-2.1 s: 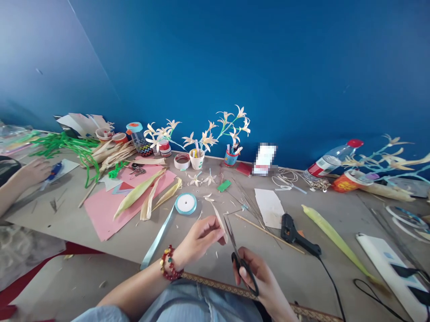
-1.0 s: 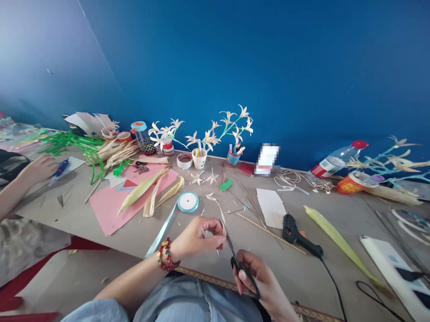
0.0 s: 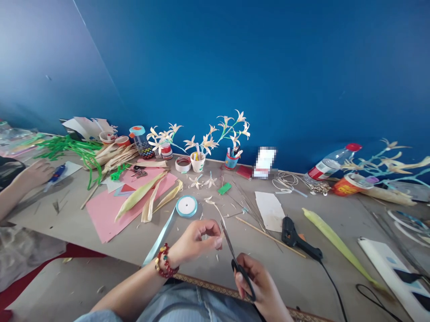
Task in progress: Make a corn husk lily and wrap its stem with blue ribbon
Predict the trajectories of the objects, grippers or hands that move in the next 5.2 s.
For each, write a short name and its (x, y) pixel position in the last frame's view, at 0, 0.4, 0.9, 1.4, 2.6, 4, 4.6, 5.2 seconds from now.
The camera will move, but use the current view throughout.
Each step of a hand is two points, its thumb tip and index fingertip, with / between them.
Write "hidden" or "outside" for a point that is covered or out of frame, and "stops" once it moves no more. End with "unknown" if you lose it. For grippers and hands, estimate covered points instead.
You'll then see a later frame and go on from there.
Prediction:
black-handled scissors: (236, 260) (244, 239) (243, 235) (237, 245) (231, 261) stops
small corn husk petal: (221, 231) (222, 242) (218, 240) (211, 229) (212, 229) (217, 235) stops
left hand: (223, 239)/(218, 244) (221, 245)/(216, 250) (215, 230)/(216, 235) (217, 231)/(214, 239) (219, 230)/(215, 238) (218, 241)/(214, 248) stops
right hand: (236, 271)/(241, 278) (233, 253)/(235, 251) (226, 244)/(232, 239) (232, 253)/(231, 253) (231, 276)/(238, 277) (227, 273)/(232, 275) stops

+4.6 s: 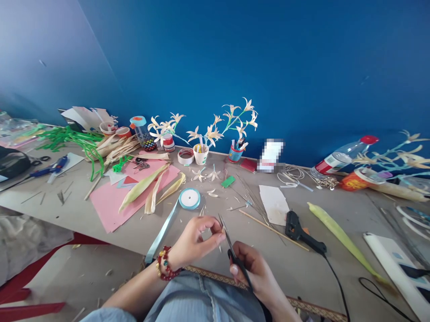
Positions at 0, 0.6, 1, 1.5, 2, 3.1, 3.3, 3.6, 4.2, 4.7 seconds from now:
black-handled scissors: (233, 252) (233, 254) (235, 255) (246, 233) (241, 233) (237, 229) (243, 232) (240, 234) (236, 243) (230, 258)
small corn husk petal: (221, 228) (221, 230) (222, 233) (225, 239) (222, 240) (221, 232) (224, 244) (219, 243) (226, 249) (220, 241)
left hand: (223, 235)/(219, 241) (224, 236)/(220, 243) (223, 238)/(220, 244) (226, 240)/(221, 248) (219, 231)/(226, 231) (214, 231)/(212, 233) (218, 239)/(216, 243) (214, 239)/(212, 243) (224, 256)/(221, 258) (220, 246)/(217, 251)
right hand: (232, 267)/(238, 267) (231, 268)/(239, 268) (235, 270)/(241, 270) (229, 248)/(233, 239) (225, 247)/(231, 241) (225, 238)/(228, 234) (226, 236)/(232, 236) (224, 241)/(229, 237) (222, 253)/(231, 248) (225, 272)/(229, 270)

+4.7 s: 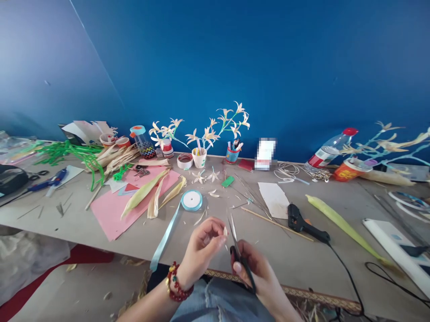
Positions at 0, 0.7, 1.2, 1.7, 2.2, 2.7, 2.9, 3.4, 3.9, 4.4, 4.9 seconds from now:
black-handled scissors: (237, 250) (236, 259) (236, 259) (238, 261) (236, 261) (236, 261) (235, 261) (235, 261) (242, 259) (255, 242) (257, 244)
small corn husk petal: (225, 232) (229, 236) (229, 236) (226, 231) (226, 228) (226, 227) (226, 227) (225, 227) (225, 228) (229, 240) (237, 257)
left hand: (226, 236)/(224, 242) (229, 238)/(225, 246) (229, 239)/(226, 248) (227, 233)/(225, 239) (225, 229)/(225, 237) (225, 229)/(224, 238) (225, 230)/(224, 238) (225, 230)/(224, 238) (226, 230)/(226, 239) (225, 238)/(227, 245) (239, 262)/(234, 268)
right hand: (234, 262)/(237, 263) (234, 272)/(239, 276) (234, 273)/(239, 278) (237, 275)/(239, 280) (233, 272)/(236, 279) (233, 273)/(237, 278) (233, 273)/(237, 278) (232, 272)/(237, 277) (234, 266)/(239, 270) (234, 246)/(241, 244) (240, 251)/(245, 247)

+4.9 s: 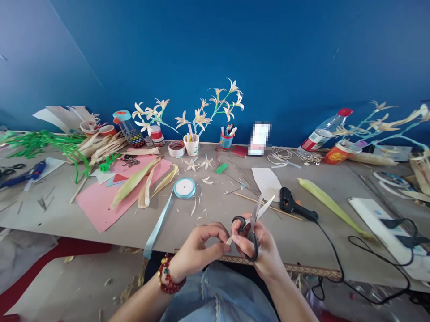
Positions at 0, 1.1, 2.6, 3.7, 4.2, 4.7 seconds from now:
black-handled scissors: (250, 226) (232, 248) (237, 245) (231, 247) stops
small corn husk petal: (229, 241) (225, 223) stops
left hand: (232, 244)/(227, 251) (225, 227)/(223, 242) stops
right hand: (233, 234)/(238, 230) (230, 261)/(234, 266) (237, 256)/(238, 261) (230, 262)/(237, 264) (228, 261)/(235, 264) (227, 259)/(237, 264)

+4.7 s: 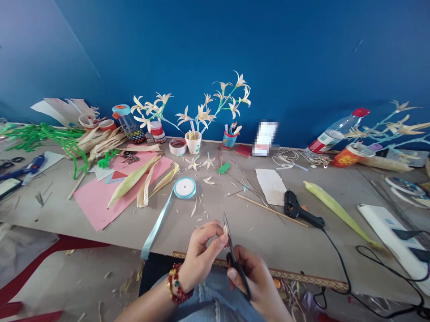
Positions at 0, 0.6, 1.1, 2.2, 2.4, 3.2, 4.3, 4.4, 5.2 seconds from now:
black-handled scissors: (233, 255) (244, 220) (235, 217) stops
small corn husk petal: (225, 230) (223, 232) (223, 237) (232, 222) (234, 222) (236, 225) (230, 232) (228, 234) (226, 241)
left hand: (226, 234)/(223, 250) (223, 234)/(219, 245) (224, 242)/(216, 246) (225, 225)/(229, 230) (226, 226)/(228, 234) (231, 226)/(238, 236) (216, 214)/(227, 231) (222, 223)/(226, 235) (224, 239)/(220, 248)
right hand: (228, 269)/(238, 272) (247, 228)/(253, 224) (238, 232)/(235, 224) (236, 222)/(241, 231) (239, 225)/(242, 237) (244, 228)/(245, 238) (248, 236)/(240, 235) (245, 236)/(235, 236) (233, 241)/(225, 241)

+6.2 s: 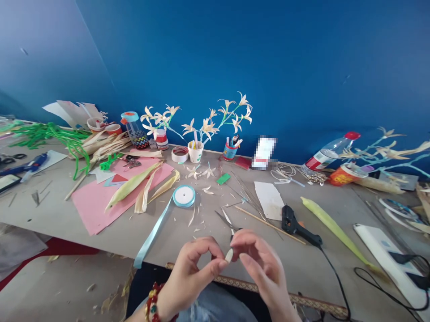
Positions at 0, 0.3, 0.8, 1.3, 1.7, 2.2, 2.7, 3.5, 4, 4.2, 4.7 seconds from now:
small corn husk petal: (229, 256) (227, 256) (223, 262) (219, 257) (218, 251) (218, 249) (217, 247) (215, 248) (216, 252) stops
left hand: (226, 260)/(222, 268) (225, 258)/(221, 265) (217, 252)/(214, 259) (216, 257)/(212, 262) (214, 252)/(214, 252) (209, 249)/(212, 256) (210, 248)/(213, 255) (198, 239)/(206, 249) (211, 249)/(210, 260) (206, 246)/(205, 256) (210, 250)/(207, 256)
right hand: (245, 250)/(239, 250) (231, 253)/(234, 262) (228, 253)/(232, 261) (225, 256)/(221, 256) (224, 248)/(225, 252) (224, 251)/(227, 260) (222, 249)/(224, 259) (225, 252)/(226, 260) (223, 249)/(221, 256) stops

